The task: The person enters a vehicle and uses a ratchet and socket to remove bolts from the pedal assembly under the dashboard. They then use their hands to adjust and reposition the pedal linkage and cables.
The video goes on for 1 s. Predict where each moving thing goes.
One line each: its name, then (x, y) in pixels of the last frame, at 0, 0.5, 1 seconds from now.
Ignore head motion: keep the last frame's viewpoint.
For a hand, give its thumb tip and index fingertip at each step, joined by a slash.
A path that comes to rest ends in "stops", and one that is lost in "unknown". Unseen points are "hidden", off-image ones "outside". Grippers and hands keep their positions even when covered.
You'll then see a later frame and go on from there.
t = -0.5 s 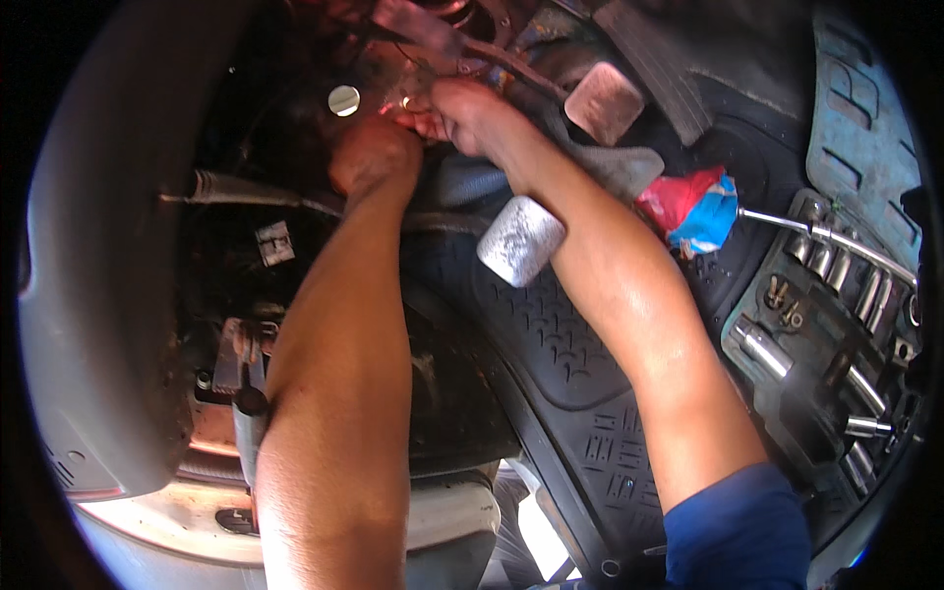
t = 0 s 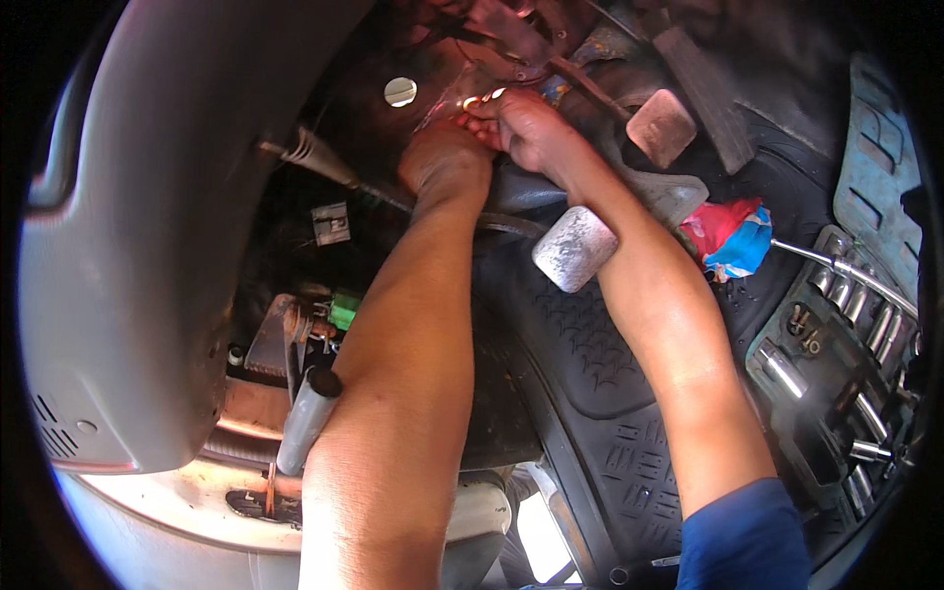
left hand: (475, 140)/(452, 128) (465, 132)/(432, 146) (469, 123)/(418, 146)

